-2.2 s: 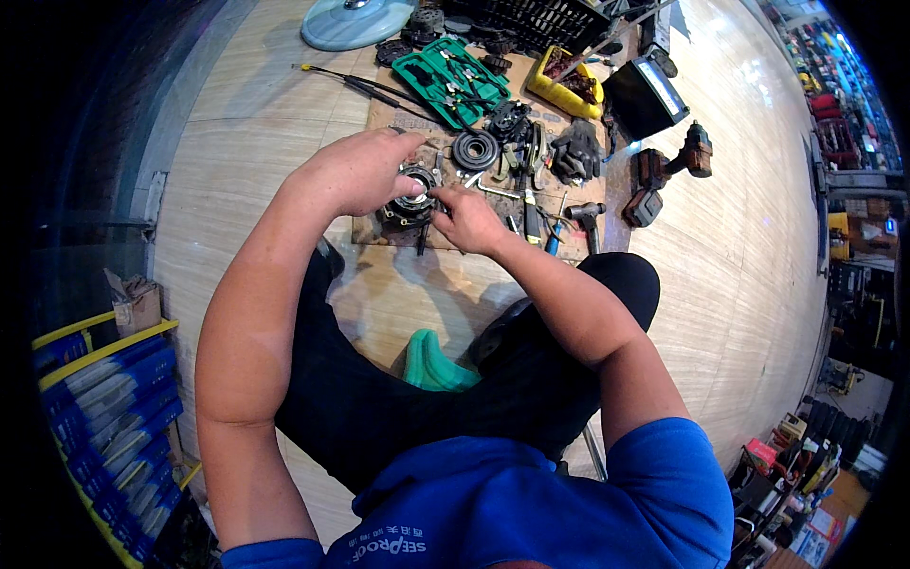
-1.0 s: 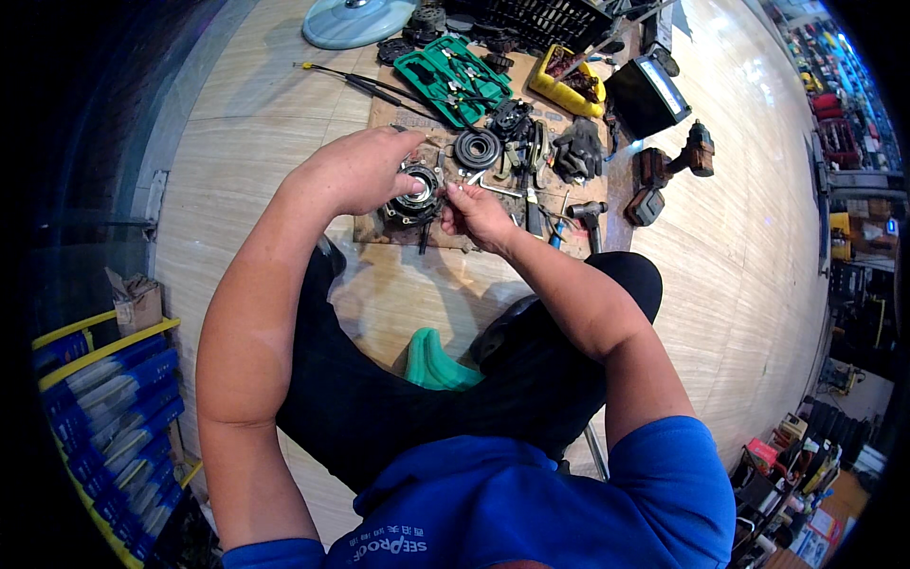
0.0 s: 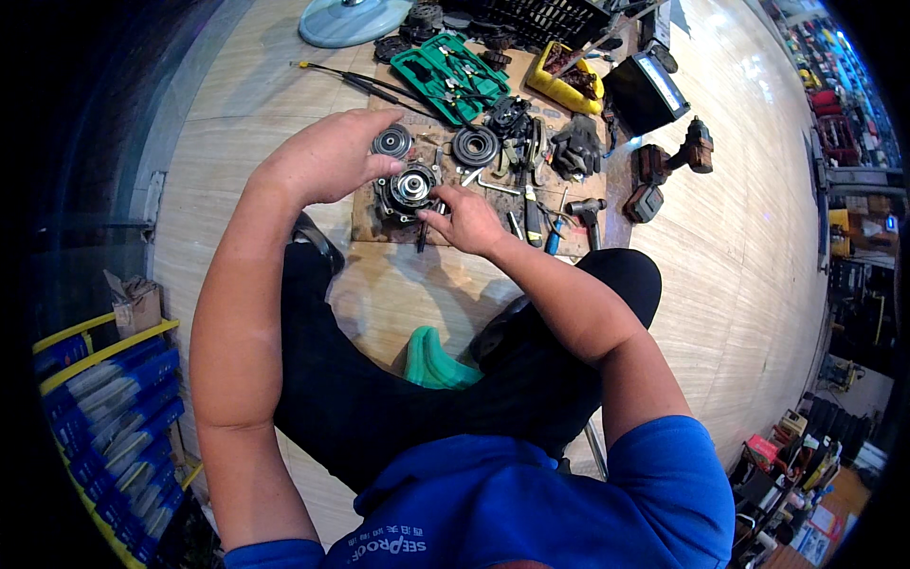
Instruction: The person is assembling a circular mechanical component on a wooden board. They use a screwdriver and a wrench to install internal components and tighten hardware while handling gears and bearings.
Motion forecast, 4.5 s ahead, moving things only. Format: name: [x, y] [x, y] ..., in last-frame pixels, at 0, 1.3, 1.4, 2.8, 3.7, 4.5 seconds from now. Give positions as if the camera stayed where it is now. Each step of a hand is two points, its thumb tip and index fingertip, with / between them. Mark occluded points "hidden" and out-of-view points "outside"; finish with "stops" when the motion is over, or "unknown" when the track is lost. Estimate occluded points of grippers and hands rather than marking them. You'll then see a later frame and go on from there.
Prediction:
right hand: [427, 215]/[435, 195] [437, 208]/[439, 199] [439, 207]/[438, 198] [440, 190]/[438, 203] [429, 218]/[436, 196] [431, 203]/[432, 186]

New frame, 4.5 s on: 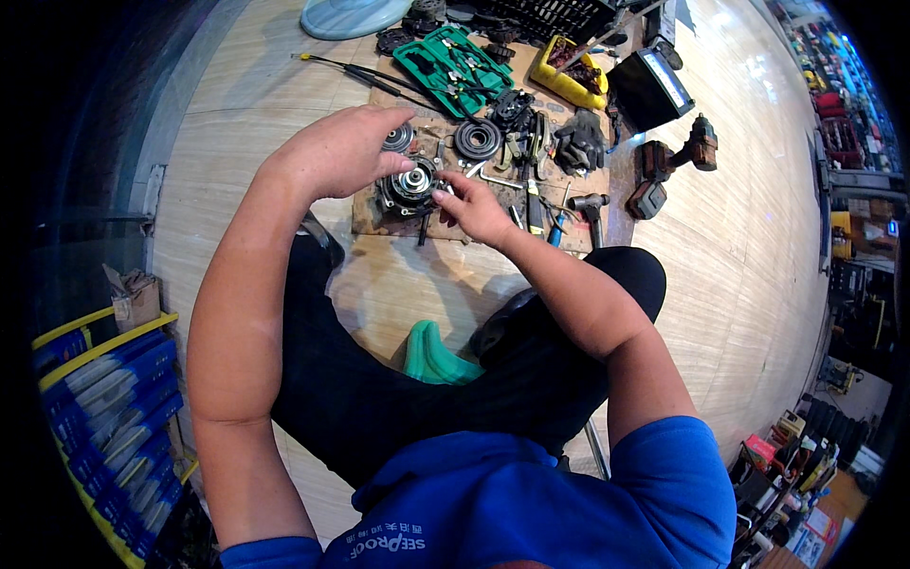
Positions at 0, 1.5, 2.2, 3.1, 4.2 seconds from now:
small silver socket: [444, 186] [457, 157] hidden hidden hidden
left hand: [405, 163]/[407, 112] [402, 158]/[406, 110] [365, 167]/[367, 113] [387, 171]/[387, 131] [426, 195]/[417, 157]
right hand: [432, 196]/[433, 179] [449, 167]/[461, 171] [452, 207]/[453, 206] [453, 206]/[455, 205] [452, 202]/[459, 199]

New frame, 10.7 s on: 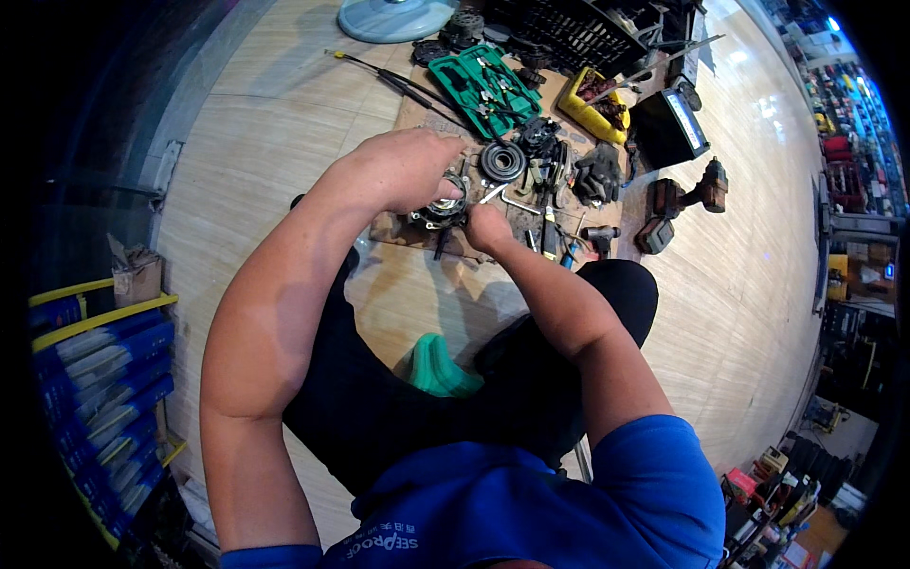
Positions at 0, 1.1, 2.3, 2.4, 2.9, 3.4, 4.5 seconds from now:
thin dark metal driver tool: hidden hidden hidden hidden [487, 241] [499, 267] [523, 281]
right hand: [468, 223]/[471, 220] [468, 221]/[467, 219] [472, 222]/[474, 222] [472, 221]/[473, 220] [510, 209]/[516, 205] [496, 236]/[493, 241] [483, 239]/[492, 240]

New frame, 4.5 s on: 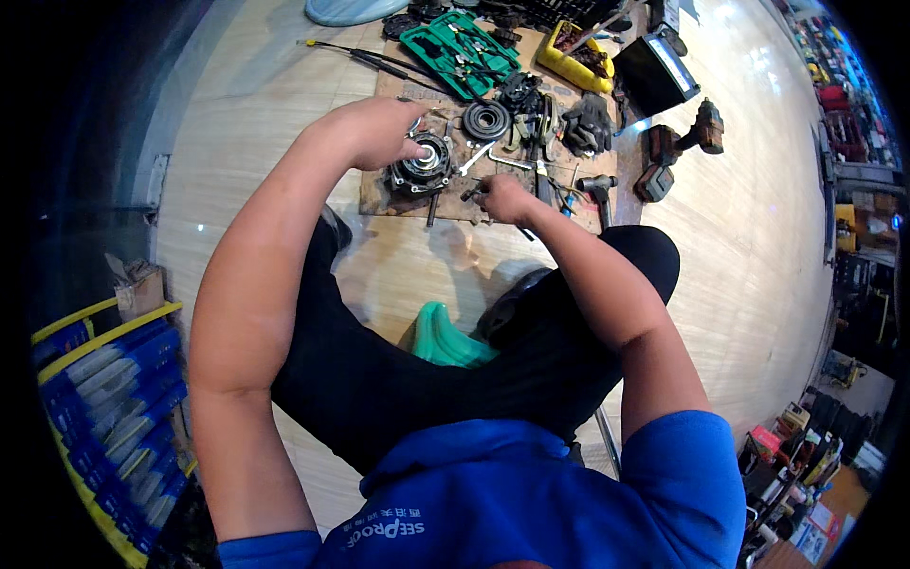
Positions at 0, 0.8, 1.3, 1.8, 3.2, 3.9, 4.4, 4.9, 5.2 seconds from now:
thin dark metal driver tool: [499, 216] [487, 203] [481, 201] [464, 205] [457, 211] [473, 205] [476, 201] [496, 190] [496, 190]
left hand: [418, 158]/[421, 117] [413, 161]/[412, 118] [393, 183]/[392, 157] [406, 186]/[410, 154] [435, 182]/[435, 136] [442, 181]/[440, 137] [443, 184]/[445, 148] [444, 189]/[451, 151] [421, 183]/[441, 133]
right hand: [473, 198]/[484, 199] [464, 188]/[467, 194] [465, 186]/[468, 186] [447, 185]/[455, 191] [435, 187]/[444, 195] [443, 178]/[456, 185] [454, 198]/[456, 191] [477, 136]/[484, 133] [502, 148]/[512, 150]

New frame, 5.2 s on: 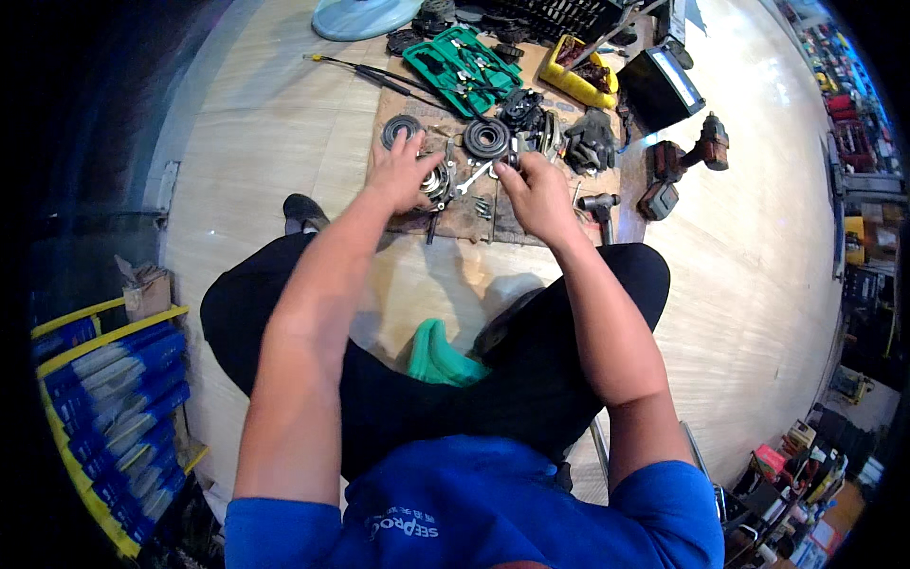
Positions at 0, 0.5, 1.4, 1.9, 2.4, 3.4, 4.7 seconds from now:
small silver socket: [509, 161] [474, 156] [464, 176] [463, 182] [459, 196] [467, 182] [457, 178]
left hand: [420, 201]/[441, 151] [391, 162]/[420, 105] [403, 178]/[426, 132] [404, 178]/[428, 132] [415, 175]/[436, 129] stops
right hand: [497, 170]/[508, 171] [466, 167]/[478, 169] [462, 189]/[466, 181] [482, 191]/[465, 185] [459, 202]/[454, 190] [462, 177]/[468, 188] [460, 198]/[460, 185]

